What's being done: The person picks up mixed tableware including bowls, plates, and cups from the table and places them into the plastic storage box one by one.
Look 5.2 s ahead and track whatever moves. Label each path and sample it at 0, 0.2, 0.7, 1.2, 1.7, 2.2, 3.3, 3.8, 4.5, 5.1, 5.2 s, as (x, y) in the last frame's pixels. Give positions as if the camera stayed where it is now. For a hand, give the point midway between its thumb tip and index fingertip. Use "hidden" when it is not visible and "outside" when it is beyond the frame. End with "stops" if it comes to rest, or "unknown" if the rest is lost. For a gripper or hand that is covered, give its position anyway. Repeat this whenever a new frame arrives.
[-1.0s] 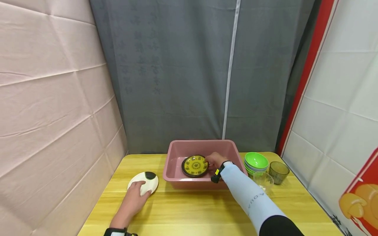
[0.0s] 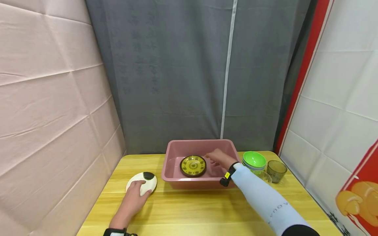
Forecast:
white plate with dark patch: (142, 183) (142, 183) (142, 183) (142, 183) (142, 183) (142, 183) (142, 183) (142, 186) (141, 191) (139, 198) (140, 197)
left hand: (147, 188) (148, 187) (151, 186) (154, 187) (154, 188) (153, 188) (126, 185) unknown
right hand: (206, 159) (211, 158) (226, 160) (239, 174) (247, 187) (245, 191) (243, 196) (243, 197) (244, 198) (241, 196) (240, 196)

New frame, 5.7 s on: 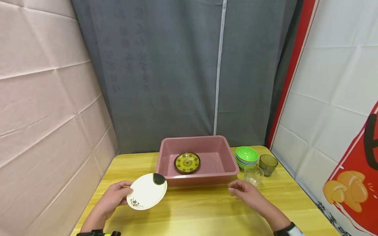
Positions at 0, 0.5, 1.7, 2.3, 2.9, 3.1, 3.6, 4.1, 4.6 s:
white plate with dark patch: (147, 191) (163, 192) (194, 192) (198, 191) (200, 192) (201, 191) (202, 190) (202, 178) (197, 160)
left hand: (133, 190) (149, 189) (178, 186) (183, 187) (184, 187) (178, 185) (148, 178) (142, 177) (141, 178)
right hand: (229, 190) (222, 190) (211, 190) (212, 191) (214, 191) (215, 190) (216, 188) (216, 177) (211, 161)

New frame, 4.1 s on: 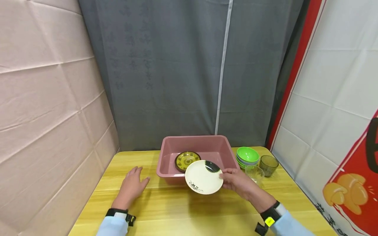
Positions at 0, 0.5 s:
white plate with dark patch: (204, 177) (200, 159)
right hand: (217, 176) (212, 161)

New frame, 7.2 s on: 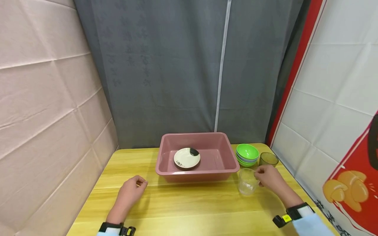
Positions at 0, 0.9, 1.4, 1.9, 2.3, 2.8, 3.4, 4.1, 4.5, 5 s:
clear cup: (248, 182) (212, 197) (203, 199) (201, 200) (198, 201) (195, 194) (200, 173) (205, 151) (207, 148) (205, 150)
left hand: (145, 184) (189, 190) (194, 190) (193, 193) (191, 193) (188, 187) (192, 165) (198, 146) stops
right hand: (256, 177) (218, 191) (209, 190) (206, 192) (204, 193) (217, 195) (219, 200) (221, 202) stops

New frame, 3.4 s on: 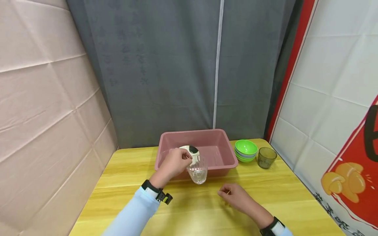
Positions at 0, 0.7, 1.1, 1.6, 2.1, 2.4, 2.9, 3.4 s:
clear cup: (198, 170) (203, 148) (206, 145) (204, 147) stops
left hand: (190, 162) (196, 143) (197, 140) (196, 141) (197, 144) (197, 145) (197, 146) (204, 144)
right hand: (218, 196) (220, 198) (220, 199) (221, 199) (225, 200) stops

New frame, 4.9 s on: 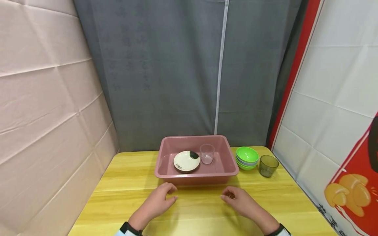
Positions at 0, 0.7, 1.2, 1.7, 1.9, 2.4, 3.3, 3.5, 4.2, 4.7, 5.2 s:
olive tinted cup: (268, 166) (268, 166) (268, 166) (268, 166) (268, 166) (266, 166) (266, 170) (265, 172) (256, 180) (240, 189) (220, 194)
left hand: (177, 197) (172, 199) (171, 198) (171, 199) (170, 199) (170, 200) (168, 201) (168, 201) (166, 199) (170, 198) (176, 195)

